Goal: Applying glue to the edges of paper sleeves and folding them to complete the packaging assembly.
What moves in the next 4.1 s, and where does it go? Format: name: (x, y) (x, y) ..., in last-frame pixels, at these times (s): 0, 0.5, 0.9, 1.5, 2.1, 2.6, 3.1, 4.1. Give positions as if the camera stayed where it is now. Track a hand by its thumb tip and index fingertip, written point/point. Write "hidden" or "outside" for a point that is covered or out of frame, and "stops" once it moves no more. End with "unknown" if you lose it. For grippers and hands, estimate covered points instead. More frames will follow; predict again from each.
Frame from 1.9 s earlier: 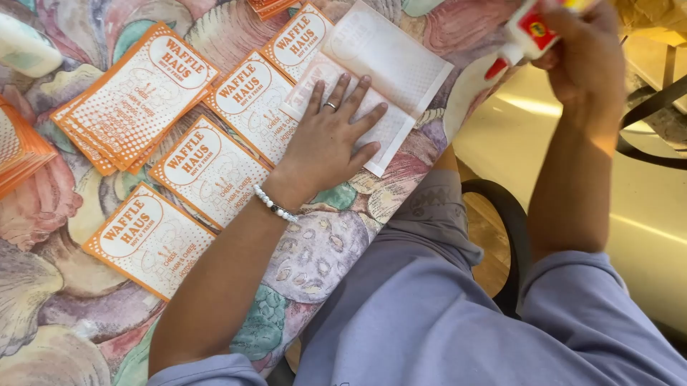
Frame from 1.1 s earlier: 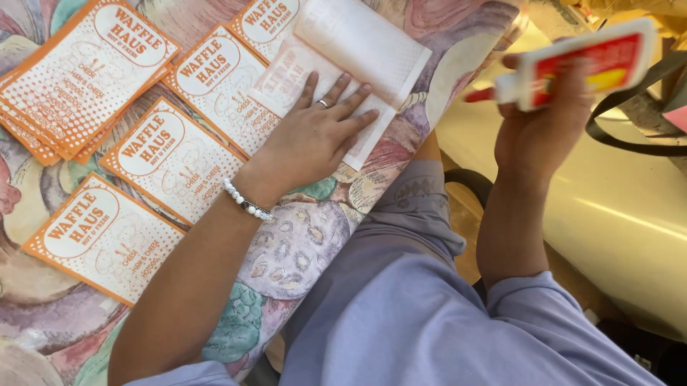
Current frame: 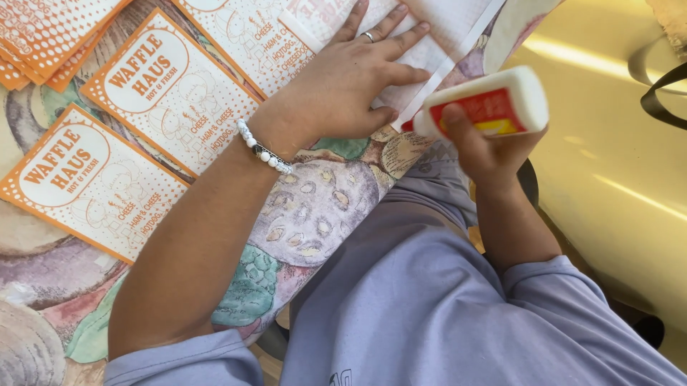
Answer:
white glue bottle with red nozzle: (483, 107) (481, 104) (485, 107) (526, 58) (522, 61) (551, 42) (597, 80) (484, 103)
orange and white Waffle Haus paper sleeve: (403, 32) (414, 42) (419, 48) (419, 47) (418, 44) (419, 49) (403, 60) (415, 64)
left hand: (387, 112)/(428, 79) (390, 115)/(427, 77) (393, 115)/(429, 77) (395, 115)/(429, 76) (393, 117)/(428, 76) (392, 118)/(427, 77) (382, 109)/(421, 76) (386, 123)/(405, 49)
right hand: (456, 97)/(477, 96) (449, 101)/(473, 96) (453, 96)/(470, 95) (499, 46)/(523, 40) (500, 44)/(520, 53) (528, 27)/(563, 28) (585, 71)/(618, 75) (453, 97)/(474, 85)

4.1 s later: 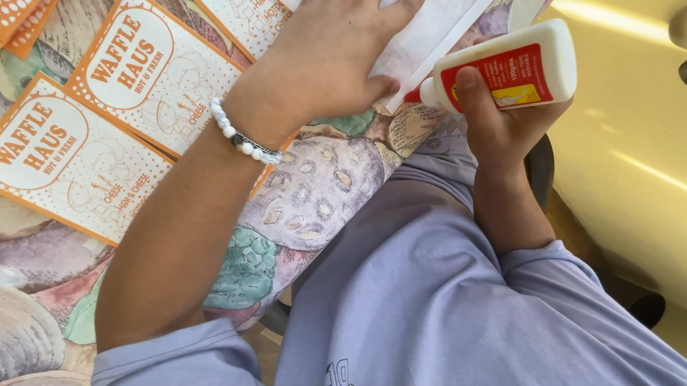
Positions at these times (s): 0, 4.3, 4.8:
white glue bottle with red nozzle: (502, 73) outside outside
orange and white Waffle Haus paper sleeve: (424, 27) outside (390, 27)
left hand: (390, 96)/(414, 8) (370, 19)/outside outside
right hand: (467, 65)/(492, 52) outside unknown

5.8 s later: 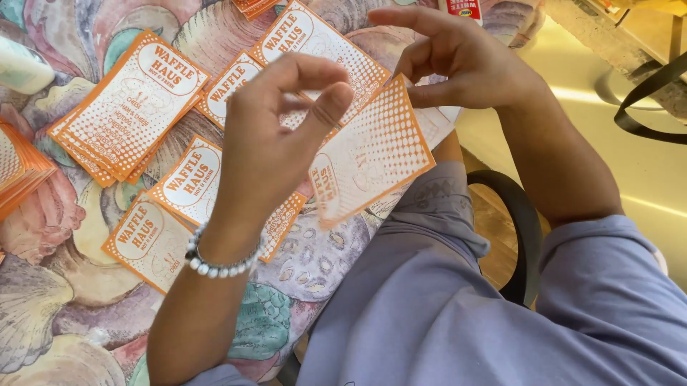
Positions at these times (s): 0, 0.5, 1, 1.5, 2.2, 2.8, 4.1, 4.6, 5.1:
orange and white Waffle Haus paper sleeve: (372, 152) (410, 120) (381, 113) (382, 116) (394, 123) (379, 134) (395, 106) (397, 105) (409, 148)
left hand: (350, 85)/(345, 84) (388, 112)/(347, 143) (371, 101)/(356, 98) (365, 98)/(358, 92) (357, 96)/(356, 88) (362, 93)/(359, 90) (324, 66)/(318, 75) (320, 64)/(311, 66) (346, 97)/(334, 84)
right hand: (401, 101)/(372, 21) (520, 43)/(503, 29) (405, 97)/outside (411, 105)/(495, 3) (431, 74)/outside (377, 105)/(393, 57) (471, 84)/(539, 18) (475, 76)/(489, 74) (452, 78)/(457, 76)

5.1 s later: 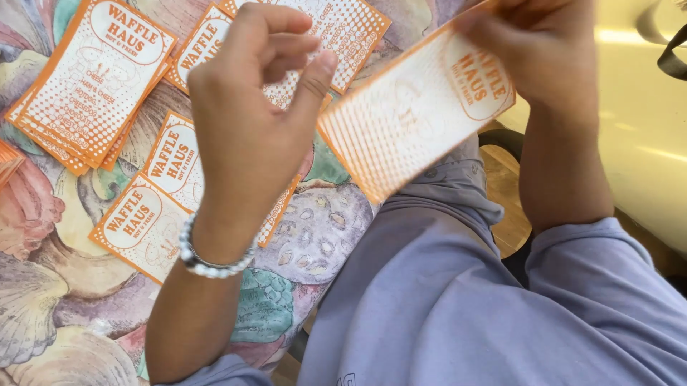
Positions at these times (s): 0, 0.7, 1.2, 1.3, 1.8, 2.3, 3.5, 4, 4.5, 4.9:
orange and white Waffle Haus paper sleeve: (413, 113) (392, 132) (396, 117) (395, 116) (392, 117) (395, 114) (390, 122) (388, 127) (399, 131) (366, 85)
left hand: (330, 55)/(313, 39) (390, 198)/(370, 139) (386, 197)/(368, 144) (386, 196)/(367, 145) (388, 201)/(368, 145) (390, 201)/(369, 144) (380, 185)/(352, 146) (394, 215)/(356, 145) (362, 189)/(366, 172) (336, 155)/(335, 144)
right hand: (464, 23)/(470, 19) (391, 145)/(380, 99) (427, 89)/(419, 56) (428, 89)/(420, 54) (420, 104)/(403, 70) (431, 84)/(420, 60) unknown

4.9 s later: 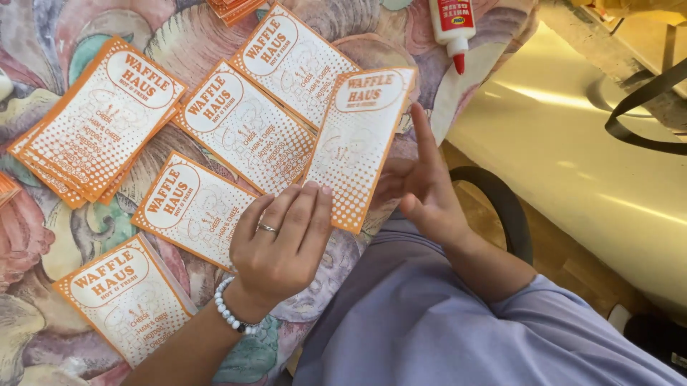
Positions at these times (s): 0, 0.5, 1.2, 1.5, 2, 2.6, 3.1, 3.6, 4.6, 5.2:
white glue bottle with red nozzle: (452, 15) (452, 15) (452, 15) (452, 15) (452, 15) (452, 15) (450, 29) (465, 27) (449, 114) (407, 186)
orange and white Waffle Haus paper sleeve: (356, 148) (364, 74) (379, 51) (379, 51) (379, 51) (379, 51) (379, 51) (379, 51) hidden hidden
orange and white Waffle Haus paper sleeve: (297, 66) (297, 66) (300, 80) (299, 77) (312, 123) (317, 126) (333, 134) (335, 131) (329, 142) (336, 155)
left hand: (328, 204)/(327, 193) (361, 214)/(349, 177) (348, 204)/(327, 146) (347, 205)/(328, 149) (335, 191)/(320, 139) (328, 196)/(324, 162) (334, 203)/(334, 172) (333, 202)/(337, 170) (339, 201)/(339, 160) (348, 208)/(335, 154)
right hand: (404, 198)/(422, 104) (413, 48)/(444, 24) (329, 112)/(341, 54) (345, 80)/(352, 56) (341, 214)/(329, 146) (424, 96)/(430, 62) (447, 15)/(469, 9) (458, 12)/outside (429, 122)/(431, 124) (375, 197)/(405, 170)

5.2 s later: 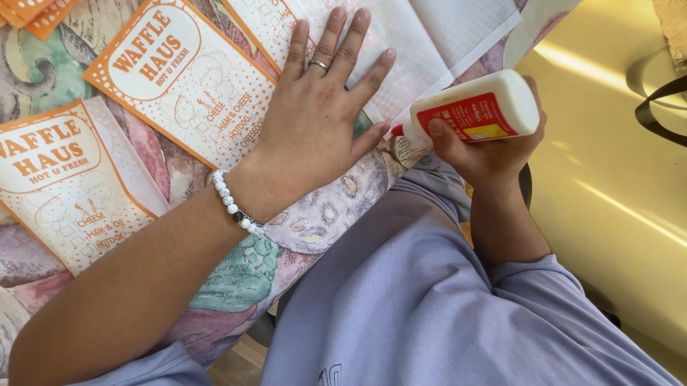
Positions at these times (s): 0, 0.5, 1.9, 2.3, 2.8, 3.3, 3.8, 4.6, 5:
white glue bottle with red nozzle: (474, 112) (481, 119) (508, 119) (531, 101) (545, 85) (538, 93) (535, 102) (550, 80) (577, 75)
orange and white Waffle Haus paper sleeve: (413, 43) (417, 49) (412, 58) (417, 60) (418, 62) (419, 64) (419, 66) (415, 47) (386, 24)
left hand: (391, 127)/(394, 51) (391, 127)/(394, 49) (389, 126)/(392, 52) (390, 125)/(395, 50) (391, 126)/(396, 52) (392, 126)/(397, 50) (393, 124)/(397, 50) (394, 125)/(397, 38) (360, 97)/(385, 58)
right hand: (430, 119)/(477, 91) (439, 115)/(477, 91) (475, 111)/(528, 105) (497, 96)/(542, 94) (510, 81)/(572, 82) (508, 88)/(572, 91) (512, 87)/(566, 89) (530, 67)/(553, 73) (563, 64)/(559, 72)

